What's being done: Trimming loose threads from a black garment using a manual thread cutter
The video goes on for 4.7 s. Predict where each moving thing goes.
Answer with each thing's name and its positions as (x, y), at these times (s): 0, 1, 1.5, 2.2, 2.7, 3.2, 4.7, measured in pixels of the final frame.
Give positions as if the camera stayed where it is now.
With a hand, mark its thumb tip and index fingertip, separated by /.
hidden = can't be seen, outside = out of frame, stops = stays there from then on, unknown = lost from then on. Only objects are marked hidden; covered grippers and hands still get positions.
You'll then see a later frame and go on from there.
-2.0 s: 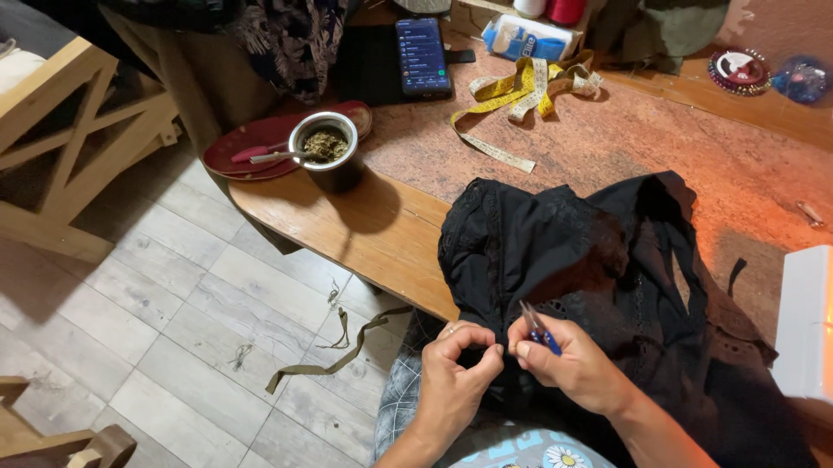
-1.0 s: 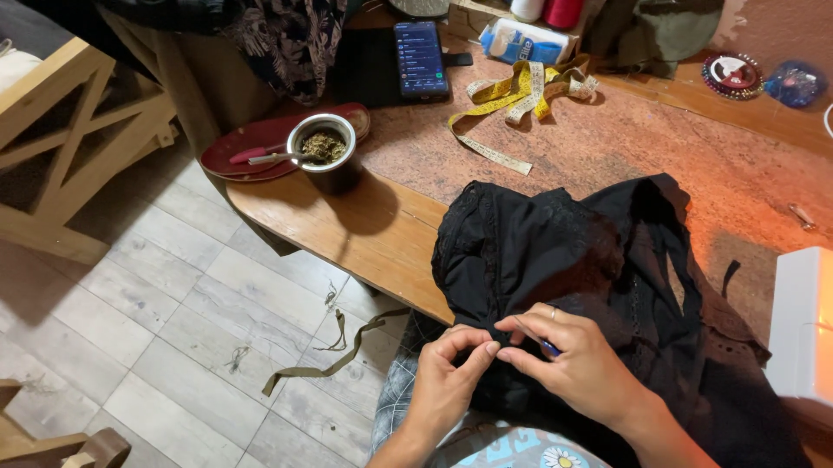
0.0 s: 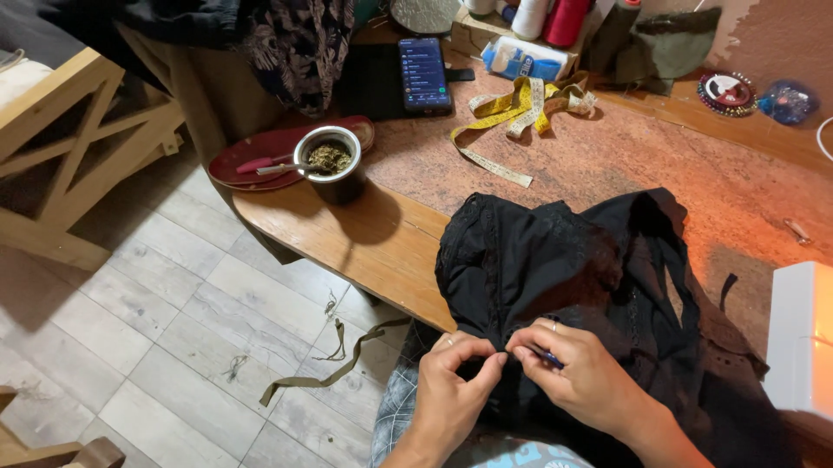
blue thread snips: (544, 355) (525, 324) (552, 344) (573, 315) (504, 236) (585, 191) (493, 232)
left hand: (503, 356)/(497, 360) (487, 327)/(479, 333) (497, 331)/(488, 341) (457, 331)/(455, 336) (456, 334)/(439, 346) (446, 332)/(433, 345) (434, 330)/(420, 347)
right hand: (518, 356)/(515, 357) (501, 322)/(491, 327) (534, 344)/(520, 351) (534, 319)/(539, 323) (483, 240)/(471, 236) (557, 198)/(547, 194) (493, 235)/(473, 217)

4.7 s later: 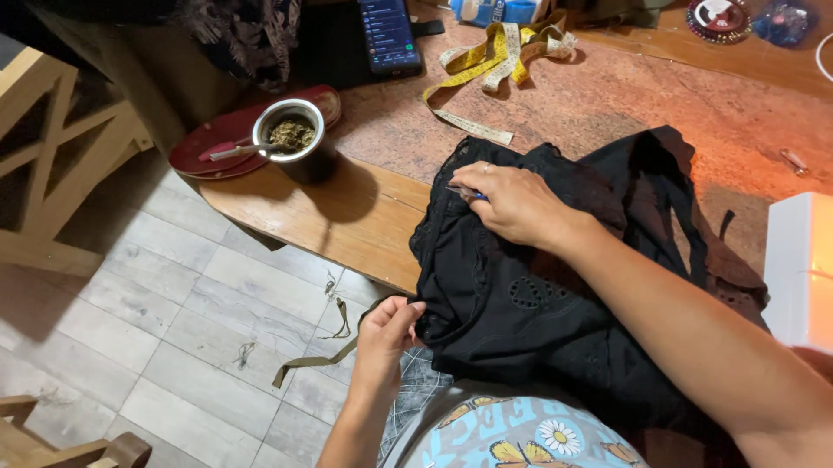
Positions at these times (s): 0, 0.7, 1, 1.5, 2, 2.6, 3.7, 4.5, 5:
black sleeveless blouse: (586, 279) (594, 283) (582, 278) (568, 280) (570, 284) (563, 287) (561, 283) (590, 274) (585, 275)
blue thread snips: (474, 196) (522, 117) (499, 143) (449, 205) (454, 209) (456, 210) (473, 340) (567, 299) (578, 301)
left hand: (421, 304)/(408, 322) (414, 307)/(402, 321) (407, 309)/(403, 317) (420, 307)/(406, 308) (420, 344)/(417, 335) (394, 345)/(408, 336) (409, 335)/(405, 328) (485, 328)/(485, 329) (480, 322)/(479, 321)
right hand: (474, 199)/(453, 183) (492, 127)/(473, 129) (478, 151)/(460, 149) (433, 217)/(452, 191) (434, 218)/(447, 181) (435, 218)/(446, 181) (445, 365)/(444, 336) (522, 319)/(531, 322) (547, 297)/(532, 281)

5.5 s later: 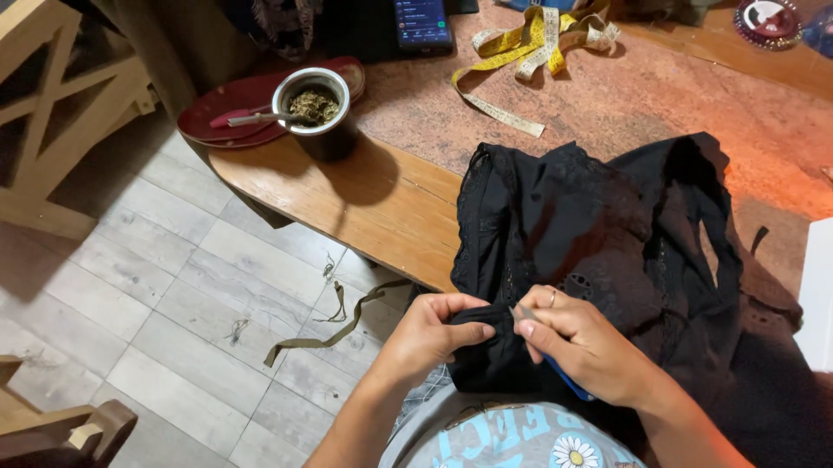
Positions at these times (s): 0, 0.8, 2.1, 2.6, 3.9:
blue thread snips: (549, 354) (522, 332) (553, 324) (546, 349) (575, 325)
right hand: (521, 324)/(537, 360) (501, 331)/(516, 353) (518, 314)/(519, 327) (501, 369)/(541, 368) (545, 332)/(536, 345)

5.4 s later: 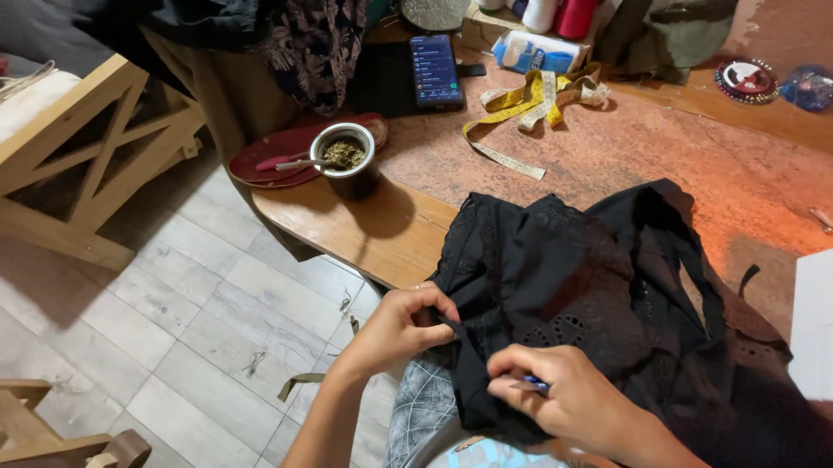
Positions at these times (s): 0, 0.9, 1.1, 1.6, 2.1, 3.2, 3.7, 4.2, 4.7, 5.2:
blue thread snips: (532, 382) (560, 379) (557, 387) (560, 368) (554, 373) (562, 333) (539, 348) (537, 379) stops
left hand: (452, 333)/(453, 325) (488, 227)/(456, 266) (488, 229)/(452, 264) (434, 299)/(444, 290) (483, 371)/(486, 356) (509, 341)/(508, 346) (494, 337)/(493, 347) stops
right hand: (500, 387)/(494, 376) (521, 367)/(563, 387) (521, 371)/(558, 391) (519, 385)/(517, 366) (514, 380)/(500, 362) (545, 339)/(543, 314) (539, 339)/(514, 354) (529, 352)/(514, 381) stops

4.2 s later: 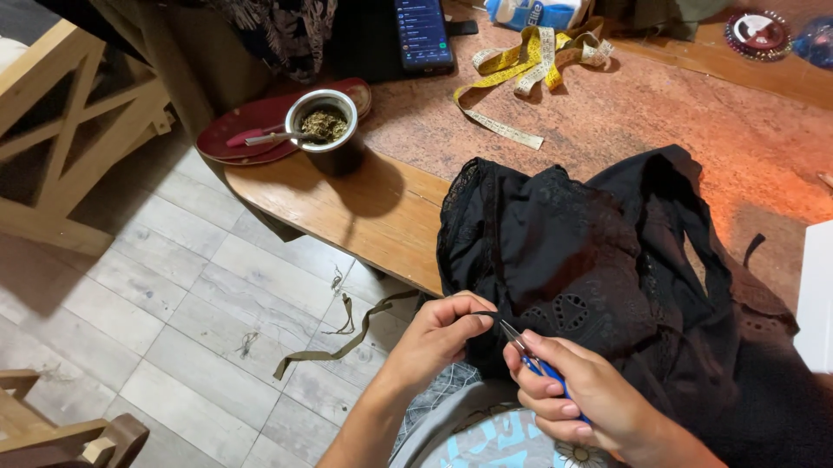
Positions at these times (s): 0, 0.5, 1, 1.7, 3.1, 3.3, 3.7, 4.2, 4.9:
black sleeveless blouse: (605, 294) (606, 294) (607, 294) (607, 295) (623, 306) (622, 300) (603, 304) (589, 300) (554, 284)
blue thread snips: (536, 361) (535, 359) (532, 359) (528, 359) (528, 357) (563, 309) (648, 192) (631, 243) (653, 133)
left hand: (491, 317)/(495, 324) (492, 320)/(496, 329) (494, 320)/(497, 329) (496, 325)/(501, 334) (460, 342)/(461, 336) (423, 295)/(426, 290) (494, 206)/(463, 209) (487, 148)/(487, 153) (440, 148)/(445, 134)
right hand: (527, 333)/(512, 364) (525, 330)/(510, 360) (525, 330)/(508, 360) (517, 330)/(514, 363) (499, 369)/(501, 332) (544, 332)/(532, 323) (606, 224)/(605, 181) (597, 268)/(607, 256) (626, 128)/(625, 130)

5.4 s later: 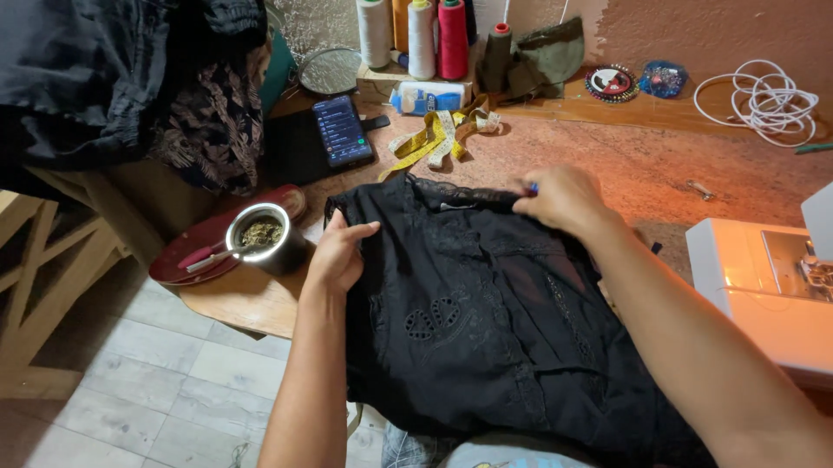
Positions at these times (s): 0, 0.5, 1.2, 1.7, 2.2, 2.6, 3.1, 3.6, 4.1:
black sleeveless blouse: (495, 319) (506, 317) (505, 320) (494, 312) (492, 314) (479, 306) stops
blue thread snips: (531, 187) (563, 146) (556, 163) (552, 176) (633, 271) (566, 352) (589, 400) (625, 348) (573, 375)
left hand: (381, 230)/(367, 198) (378, 234)/(340, 206) (459, 223)/(459, 217) (514, 309)/(507, 304) (506, 217)/(489, 207) (501, 204)/(495, 193) (472, 212)/(464, 190) (505, 332)/(481, 280) (507, 370)/(482, 281)
right hand: (512, 209)/(523, 195) (529, 174)/(544, 165) (552, 199)/(578, 223) (540, 184)/(544, 190) (632, 312)/(624, 284) (561, 380)/(555, 340) (601, 413)/(600, 397) (623, 370)/(617, 336) (565, 393)/(560, 350)

